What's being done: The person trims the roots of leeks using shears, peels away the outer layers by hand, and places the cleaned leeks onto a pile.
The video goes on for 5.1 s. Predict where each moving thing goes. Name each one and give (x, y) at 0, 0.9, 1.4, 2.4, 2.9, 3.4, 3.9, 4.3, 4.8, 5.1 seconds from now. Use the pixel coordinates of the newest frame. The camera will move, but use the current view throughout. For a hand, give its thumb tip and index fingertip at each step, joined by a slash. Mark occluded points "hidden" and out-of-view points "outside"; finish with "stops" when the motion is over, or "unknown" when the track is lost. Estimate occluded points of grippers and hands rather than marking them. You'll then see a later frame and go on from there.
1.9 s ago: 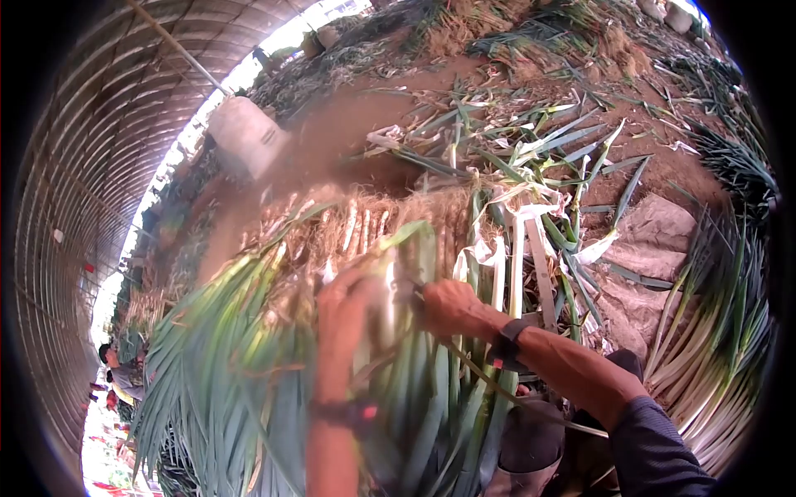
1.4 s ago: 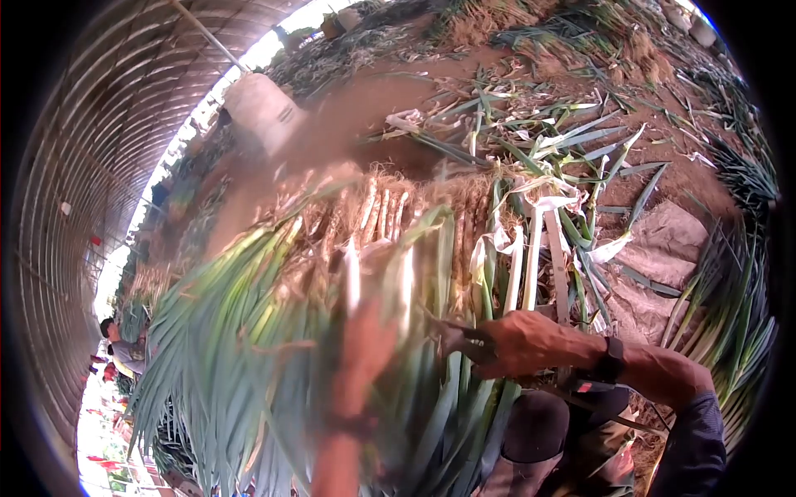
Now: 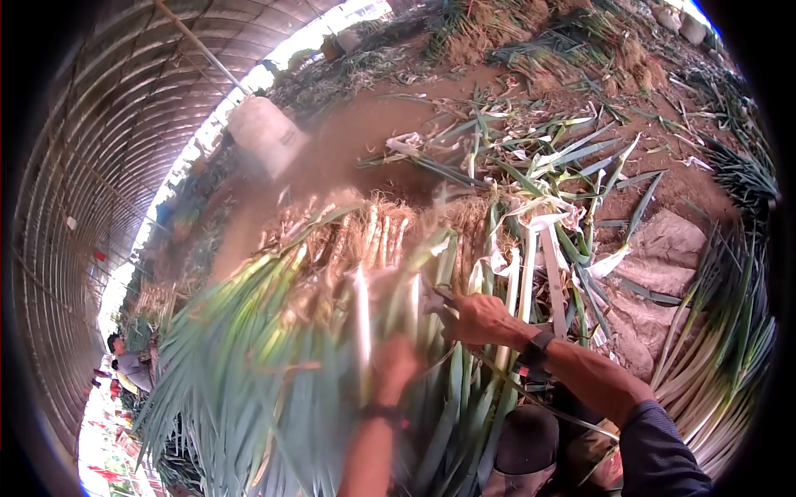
metal shears: (442, 304) (466, 398) (460, 405) (422, 328) (497, 346) (484, 378) (465, 347) (457, 316) (448, 286) (478, 344)
leek: (410, 342) (394, 364) (390, 361) (393, 356) (367, 405) (388, 402) (391, 355) stops
left hand: (425, 350)/(403, 351) (398, 374)/(380, 366) (389, 372)/(382, 355) (313, 359)/(307, 340) (239, 377)/(223, 359) (331, 365)/(337, 360) (422, 352)/(421, 355) (434, 340)/(426, 342) (435, 344)/(425, 343) (438, 339)/(418, 336)
right hand: (445, 329)/(438, 311) (495, 434)/(500, 397) (482, 434)/(485, 407) (434, 349)/(421, 327) (509, 370)/(496, 341) (500, 411)/(508, 382) (477, 372)/(489, 352) (463, 335)/(468, 322) (456, 304)/(447, 296) (487, 368)/(470, 348)

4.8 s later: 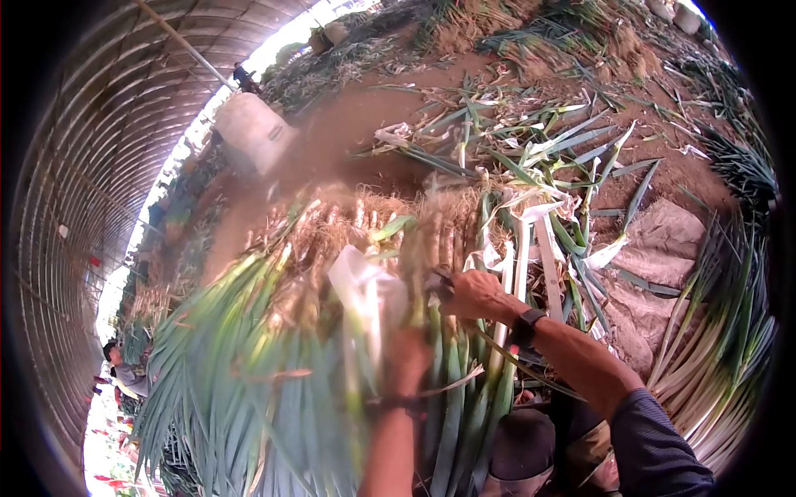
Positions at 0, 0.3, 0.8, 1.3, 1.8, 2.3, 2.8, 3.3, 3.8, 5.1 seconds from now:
metal shears: (438, 285) (471, 347) (478, 387) (458, 346) (468, 362) (445, 309) (457, 336) (484, 385) (481, 375) (444, 267)
leek: (414, 317) (416, 323) (421, 336) (415, 331) (415, 334) (413, 331) (410, 335) (362, 369) (364, 359) (378, 347)
leek: hidden hidden (434, 334) (434, 334) (434, 334) (434, 334) (434, 334) (434, 334) (434, 334) (424, 315)
left hand: (427, 345)/(417, 343) (430, 340)/(409, 337) (430, 362)/(408, 347) (440, 353)/(410, 351) (433, 355)/(409, 352) (430, 347)/(408, 339) (425, 354)/(407, 344) (361, 382)/(339, 358) (388, 380)/(405, 361) (444, 334)/(426, 340)
right hand: (447, 304)/(437, 294) (481, 373)/(462, 352) (494, 423)/(498, 391) (471, 377)/(482, 356) (479, 394)/(485, 366) (451, 331)/(439, 317) (465, 365)/(466, 338) (499, 420)/(502, 383) (495, 408)/(502, 378) (447, 290)/(458, 275)

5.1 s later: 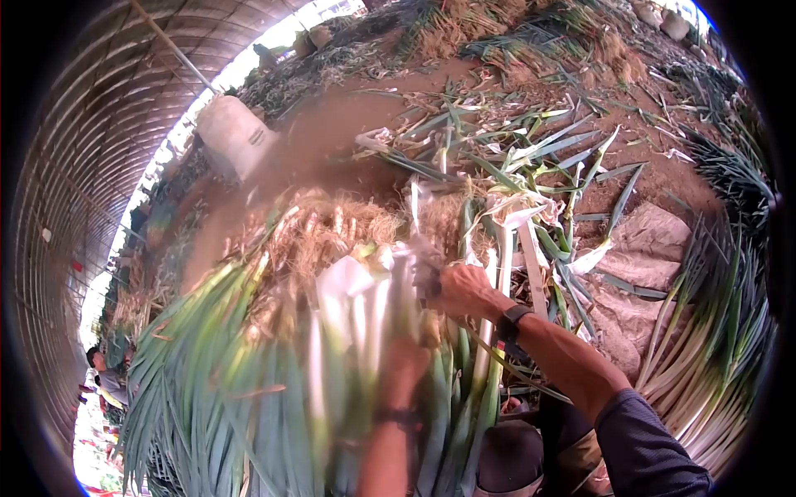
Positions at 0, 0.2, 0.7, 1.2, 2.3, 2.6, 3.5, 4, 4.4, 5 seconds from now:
metal shears: (425, 276) (435, 285) (478, 374) (496, 382) (469, 349) (456, 321) (500, 394) (474, 343) (480, 350) (512, 363)
leek: (405, 326) (410, 324) (403, 334) (357, 361) (375, 374) (375, 374) (375, 374) hidden hidden hidden
leek: hidden hidden (440, 350) (440, 350) (426, 336) (427, 334) (424, 344) (428, 337) (427, 338) (333, 384)
left hand: (426, 344)/(408, 351) (431, 344)/(410, 347) (409, 346)/(400, 342) (364, 369)/(344, 349) (422, 360)/(414, 352) (429, 354)/(421, 360) (437, 353)/(407, 326) (430, 357)/(423, 345) (426, 355)/(426, 352) (338, 394)/(343, 396)
right hand: (429, 300)/(440, 284) (442, 301)/(435, 288) (490, 410)/(490, 370) (507, 417)/(515, 381) (476, 377)/(477, 352) (464, 337)/(470, 332) (516, 430)/(499, 382) (486, 375)/(490, 345) (489, 383)/(488, 352) (519, 399)/(524, 359)

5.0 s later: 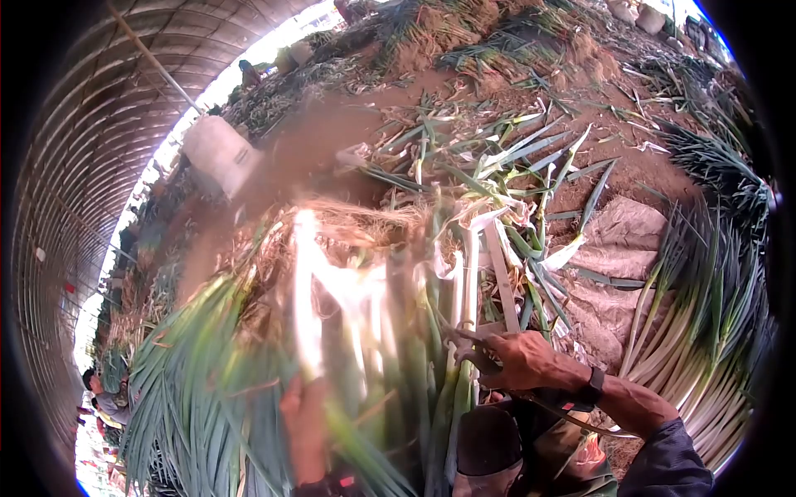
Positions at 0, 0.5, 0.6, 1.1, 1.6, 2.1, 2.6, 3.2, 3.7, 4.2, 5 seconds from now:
metal shears: (475, 350) (465, 374) (462, 369) (465, 374) (449, 355) (427, 300) (420, 292) (451, 367) (450, 366) (451, 371) (463, 310)
leek: (312, 370) (320, 366) (332, 376) stops
leek: hidden hidden (407, 348) (405, 328) (402, 325) (398, 316) (398, 329) (396, 330) stops
left hand: (318, 381)/(323, 384) (370, 387)/(354, 364) (401, 377)/(396, 363) (406, 348)/(400, 352) (379, 316)/(380, 314) (341, 262)/(351, 263) (300, 273)/(260, 263) (396, 324)/(393, 313) (395, 343)/(388, 333) (394, 343)/(385, 333) (439, 354)/(435, 344)
right hand: (483, 383)/(486, 347) (478, 403)/(482, 373) (476, 399)/(484, 372) (484, 403)/(490, 375) (464, 382)/(470, 357) (438, 320)/(442, 310) (429, 311)/(420, 299) (471, 394)/(476, 373) (470, 388)/(470, 377) (463, 391)/(468, 383) (466, 336)/(489, 323)

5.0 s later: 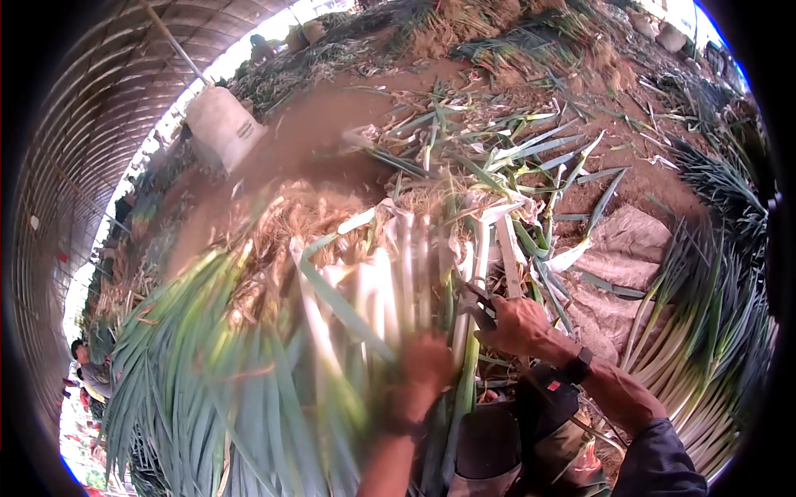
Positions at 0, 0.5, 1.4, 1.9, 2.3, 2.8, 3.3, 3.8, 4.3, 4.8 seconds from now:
metal shears: (475, 304) (481, 369) (453, 312) (444, 286) (444, 282) (499, 369) (526, 324) (516, 340) (526, 343) (512, 369)
leek: (443, 326) (445, 339) (435, 326) (425, 319) (427, 320) (434, 338) (436, 332) (440, 345) hidden hidden
pair of peeled leeks: (466, 338) (466, 338) (466, 338) (466, 338) (466, 338) (466, 338) (466, 338) (479, 342) (471, 347) (440, 407)
left hand: (442, 348)/(438, 337) (450, 381)/(449, 373) (437, 355)/(432, 350) (435, 348)/(428, 342) (438, 345)/(427, 342) (446, 357)/(423, 351) (466, 350)/(447, 342) (495, 356)/(469, 340) (489, 367)/(472, 348) (453, 429)/(434, 388)
right hand: (477, 332)/(500, 320) (497, 399)/(494, 377) (464, 344)/(476, 317) (450, 309)/(459, 286) (451, 306)/(455, 287) (511, 402)/(513, 369) (524, 356)/(540, 333) (523, 368)/(542, 345) (530, 352)/(537, 342) (506, 392)/(510, 349)

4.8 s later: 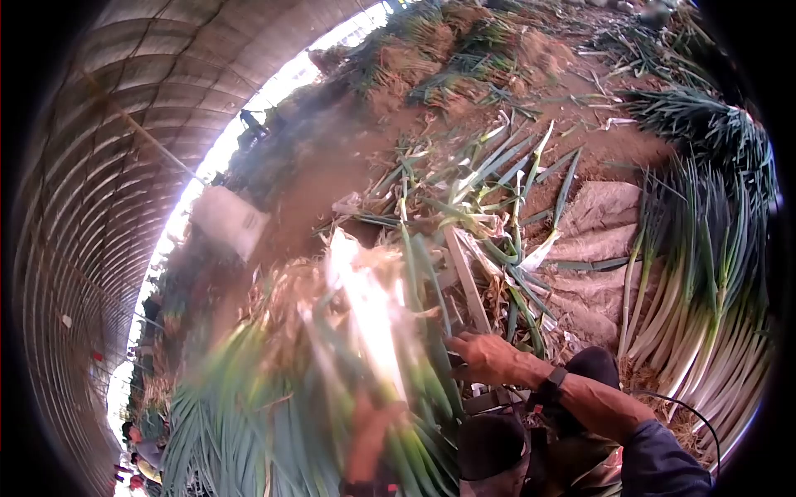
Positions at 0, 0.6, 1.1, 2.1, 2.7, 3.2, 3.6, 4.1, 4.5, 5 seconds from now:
metal shears: (455, 359) hidden hidden hidden hidden hidden hidden hidden (479, 368) (484, 361)
pair of peeled leeks: (391, 391) (404, 418) (414, 448) (448, 457) (432, 464) (418, 471) (334, 468) (351, 449) (327, 454) (323, 460)
peeled outer leek layers: hidden (409, 292) (478, 266) (477, 208) (451, 323) (438, 136) (456, 307) (461, 296) stops
left hand: (401, 406)/(388, 380) (421, 437)/(421, 431) (408, 489)/(417, 459) (429, 492)/(444, 491) outside/(446, 477) outside/(414, 491) (337, 484)/(343, 463) (353, 471)/(359, 455) (333, 468)/(339, 462) (325, 473)/(328, 470)
right hand: (453, 378)/(452, 344) (401, 321)/(394, 321) (457, 254)/(435, 254) (463, 165)/(460, 172) (396, 332)/(370, 324) (423, 130)/(425, 130) (454, 339)/(424, 320) (410, 425)/(376, 407) (496, 408)/(481, 390) (494, 408)/(491, 363)

